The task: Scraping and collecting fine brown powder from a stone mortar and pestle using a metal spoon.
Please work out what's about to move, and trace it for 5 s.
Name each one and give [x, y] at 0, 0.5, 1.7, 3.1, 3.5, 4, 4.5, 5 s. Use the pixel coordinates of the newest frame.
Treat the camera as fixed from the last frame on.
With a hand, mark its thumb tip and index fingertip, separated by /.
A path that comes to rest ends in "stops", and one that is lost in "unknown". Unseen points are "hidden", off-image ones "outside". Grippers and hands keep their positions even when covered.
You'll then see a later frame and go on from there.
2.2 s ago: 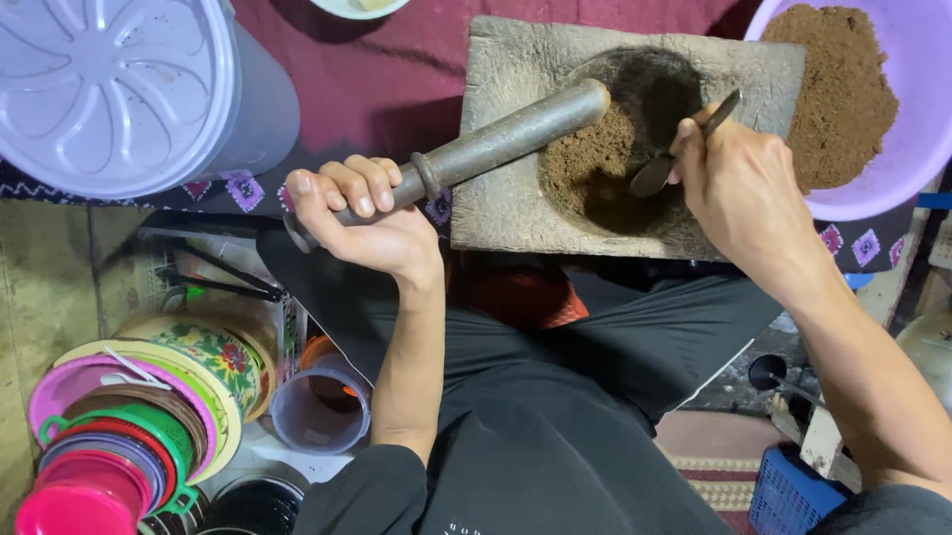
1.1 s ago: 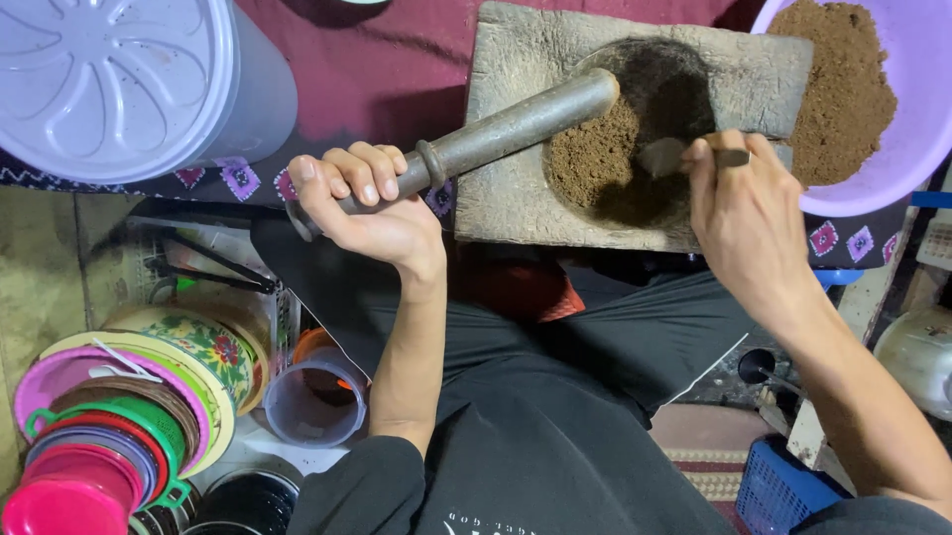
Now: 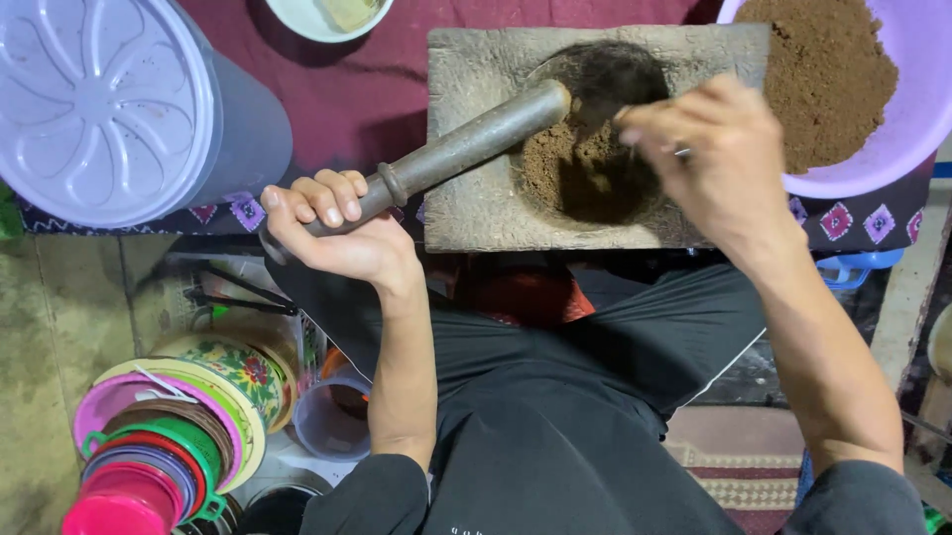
dark gray pestle: [421, 169] [428, 152] [425, 151] [446, 148] [444, 145] [445, 148] stops
metal spoon: [631, 140] [718, 186] [657, 217] [689, 206] [688, 185] [685, 171] [636, 171] [697, 195]
left hand: [268, 196]/[312, 222] [270, 108]/[301, 154] [274, 99]/[294, 143] [312, 105]/[327, 140] [313, 105]/[329, 141] [313, 107]/[326, 140] [318, 108]/[327, 145] [319, 108]/[333, 147]
right hand: [631, 127]/[621, 129] [738, 205]/[730, 177] [659, 249]/[652, 221] [690, 238]/[682, 208] [686, 211]/[677, 188] [680, 203]/[669, 178] [639, 189]/[634, 180] [707, 203]/[687, 201]

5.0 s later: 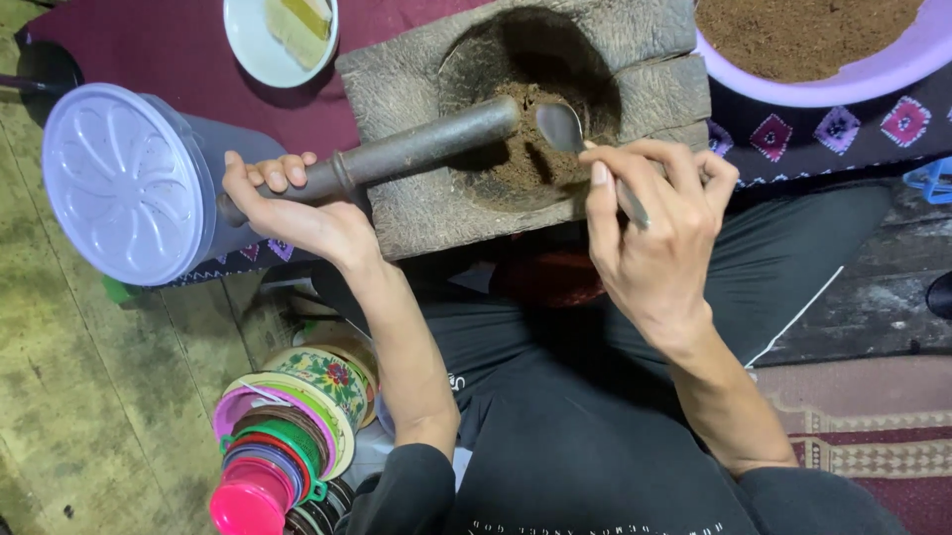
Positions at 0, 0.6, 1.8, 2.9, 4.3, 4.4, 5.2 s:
metal spoon: [591, 155] [569, 170] [572, 168] [555, 147] [553, 185] [551, 183] [547, 179]
right hand: [601, 161]/[584, 163] [578, 178]/[563, 174] [577, 201]/[571, 166] [548, 172]/[544, 142] [551, 213]/[538, 186] [550, 212]/[538, 185] [550, 206]/[536, 179]

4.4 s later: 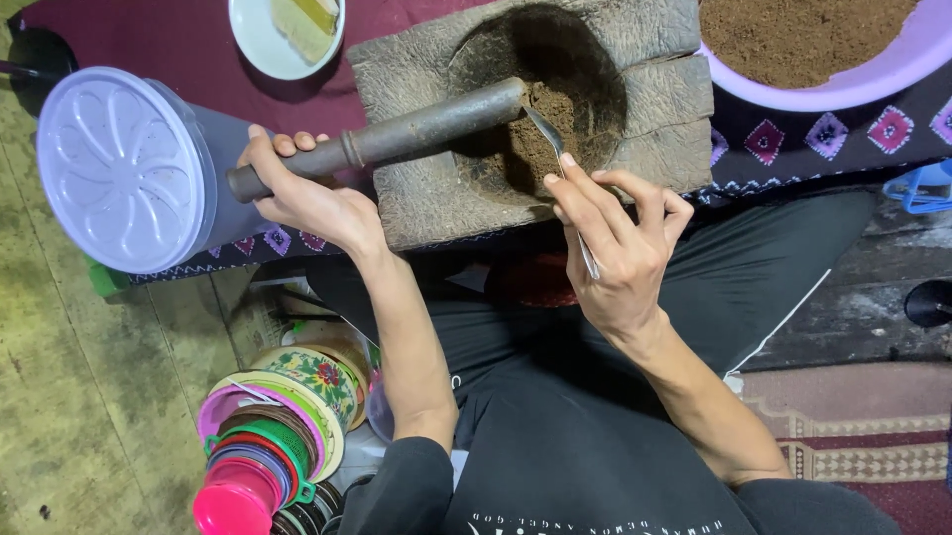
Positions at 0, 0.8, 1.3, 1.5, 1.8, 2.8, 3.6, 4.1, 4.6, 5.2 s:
dark gray pestle: [379, 144] [380, 145] [380, 144] [380, 145] [380, 143] [378, 185] [395, 142] stops
metal spoon: [565, 171] [563, 166] [561, 164] [573, 159] [578, 146] [648, 136] [636, 147] [597, 150] [592, 148] [616, 121]
left hand: [255, 135]/[273, 158] [257, 137]/[273, 159] [256, 137]/[271, 157] [255, 138]/[273, 159] [256, 138]/[272, 160] [194, 187]/[247, 214] [211, 129]/[261, 175] [215, 129]/[259, 173] stops
right hand: [564, 199]/[552, 173] [565, 192]/[552, 165] [565, 190]/[554, 170] [586, 181]/[572, 162] [586, 169]/[573, 153] [668, 155]/[644, 143] [648, 163]/[627, 144] [606, 167]/[591, 147] [601, 165]/[585, 144] [628, 135]/[613, 117]

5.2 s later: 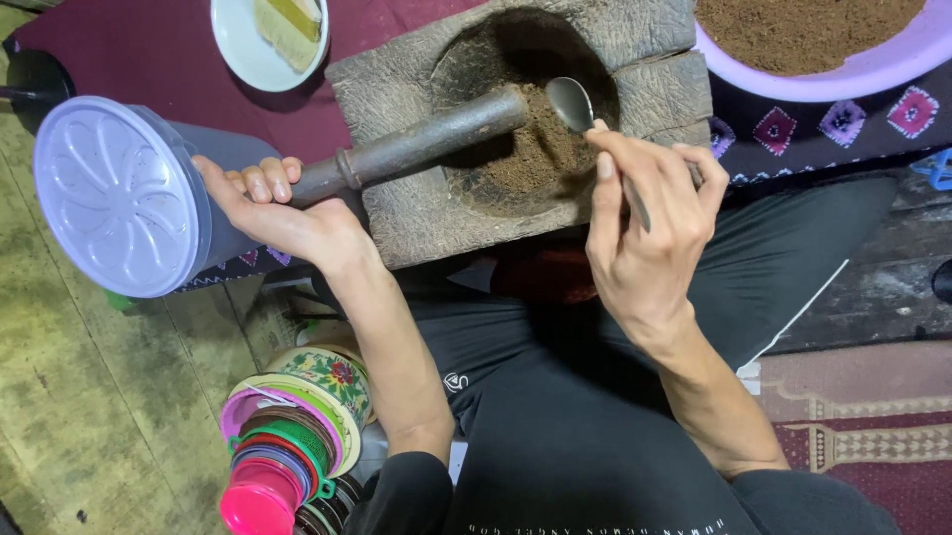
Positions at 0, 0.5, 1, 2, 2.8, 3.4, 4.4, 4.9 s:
metal spoon: [598, 141] [564, 143] [581, 152] [604, 152] [588, 136] [611, 146] [599, 160] [608, 162]
right hand: [610, 156]/[594, 137] [569, 164]/[553, 145] [593, 176]/[575, 159] [614, 167]/[598, 159] [590, 160]/[579, 153] [624, 167]/[598, 153] [608, 181]/[586, 170] [618, 174]/[595, 183]

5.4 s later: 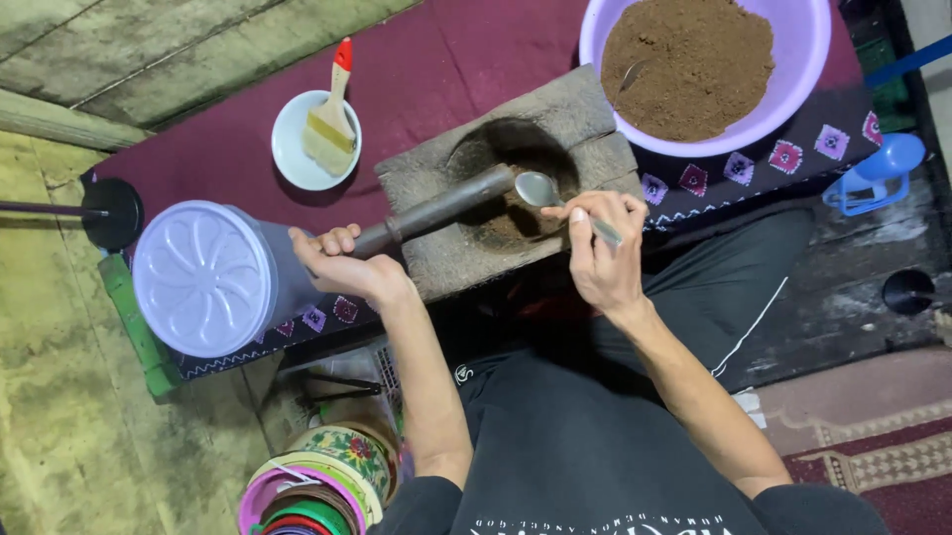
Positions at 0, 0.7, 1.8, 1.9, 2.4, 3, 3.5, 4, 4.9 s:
metal spoon: [565, 208] [557, 209] [566, 190] [580, 169] [556, 155] [546, 162] [536, 170] [515, 180] [522, 174]
left hand: [290, 229]/[324, 259] [278, 236]/[317, 262] [297, 234]/[326, 259] [298, 238]/[324, 259] [293, 247]/[322, 263] [301, 279]/[326, 277] stops
right hand: [578, 207]/[561, 221] [576, 211]/[557, 227] [576, 196]/[558, 184] [593, 182]/[574, 155] [563, 159]/[549, 147] [554, 171]/[540, 154] [549, 175]/[535, 171] [532, 192]/[513, 173] [545, 197]/[523, 176]

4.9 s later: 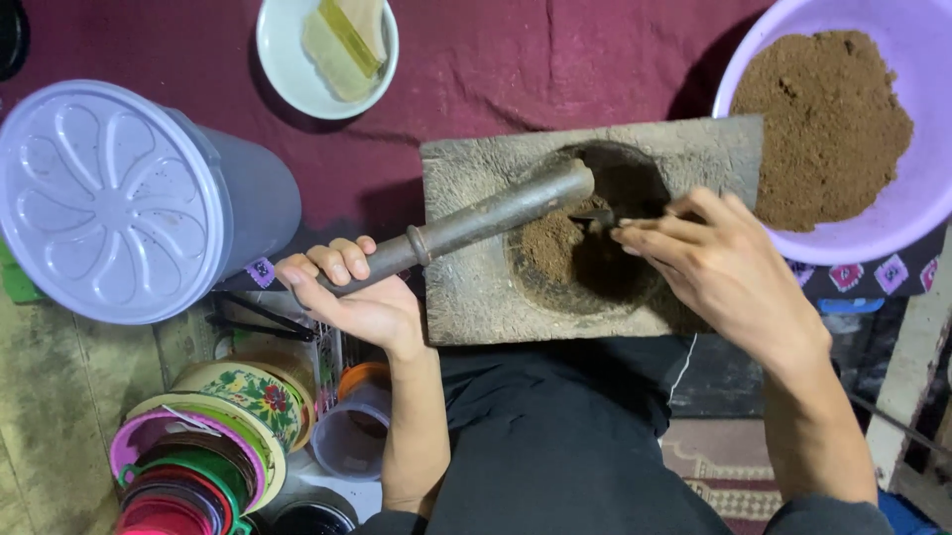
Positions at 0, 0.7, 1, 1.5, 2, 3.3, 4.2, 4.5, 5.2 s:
metal spoon: [617, 223] [582, 228] [612, 218] [627, 238] [602, 228] [601, 227] [609, 235] [614, 280] [642, 249]
left hand: [286, 274]/[317, 280] [283, 283]/[317, 281] [283, 282]/[315, 278] [285, 285]/[319, 283] [286, 287]/[321, 284] [303, 305]/[332, 296] [303, 298]/[330, 291] [300, 295]/[324, 286] [299, 287]/[323, 279]
right hand: [637, 265]/[619, 226] [603, 259]/[585, 230] [621, 252]/[602, 211] [648, 269]/[633, 235] [624, 258]/[603, 235] [622, 233]/[606, 216] [620, 246]/[612, 232] [624, 295]/[611, 279] [664, 270]/[656, 250]

